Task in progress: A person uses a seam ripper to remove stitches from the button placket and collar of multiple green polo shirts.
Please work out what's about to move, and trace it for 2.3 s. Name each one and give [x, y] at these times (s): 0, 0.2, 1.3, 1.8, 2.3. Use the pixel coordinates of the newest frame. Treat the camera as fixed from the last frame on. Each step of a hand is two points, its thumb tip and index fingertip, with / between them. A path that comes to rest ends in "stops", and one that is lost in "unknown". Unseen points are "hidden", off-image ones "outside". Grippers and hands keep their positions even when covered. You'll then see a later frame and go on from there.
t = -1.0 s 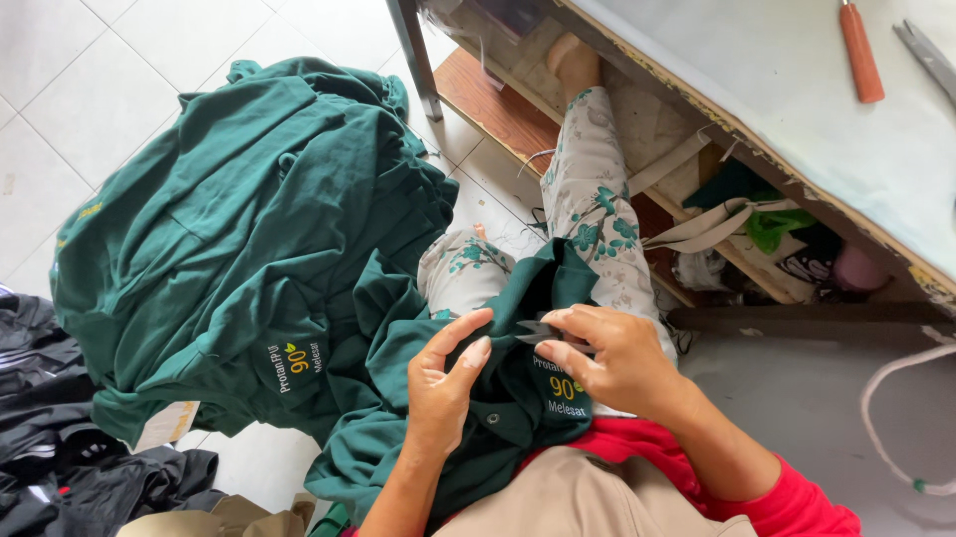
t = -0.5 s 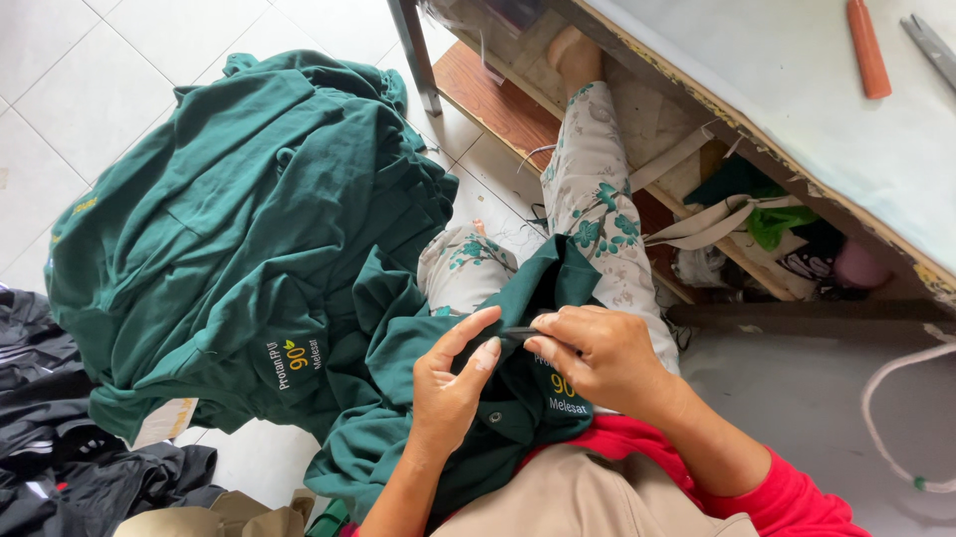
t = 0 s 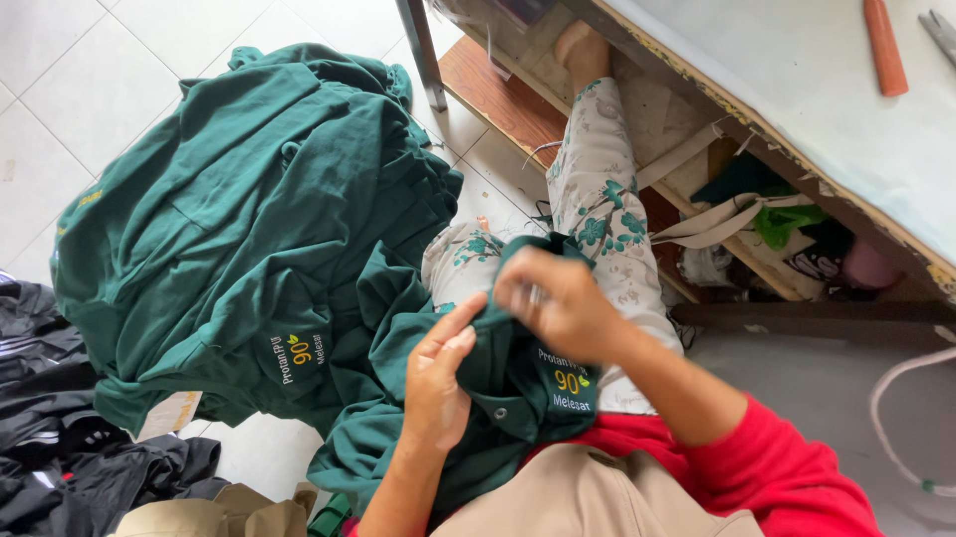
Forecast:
green polo shirt: [490, 385] [481, 377] [446, 362] [483, 347] [488, 339]
small thread snips with dark blades: [535, 297] [579, 152] [536, 284] [500, 341] [499, 338]
left hand: [471, 333]/[481, 297] [445, 328]/[450, 290] [550, 427]/[553, 419] [451, 351]/[451, 322] [481, 355]/[479, 345]
right hand: [510, 284]/[509, 289] [545, 159]/[541, 114] [506, 280]/[519, 284] [501, 350]/[512, 340] [503, 347]/[501, 337]

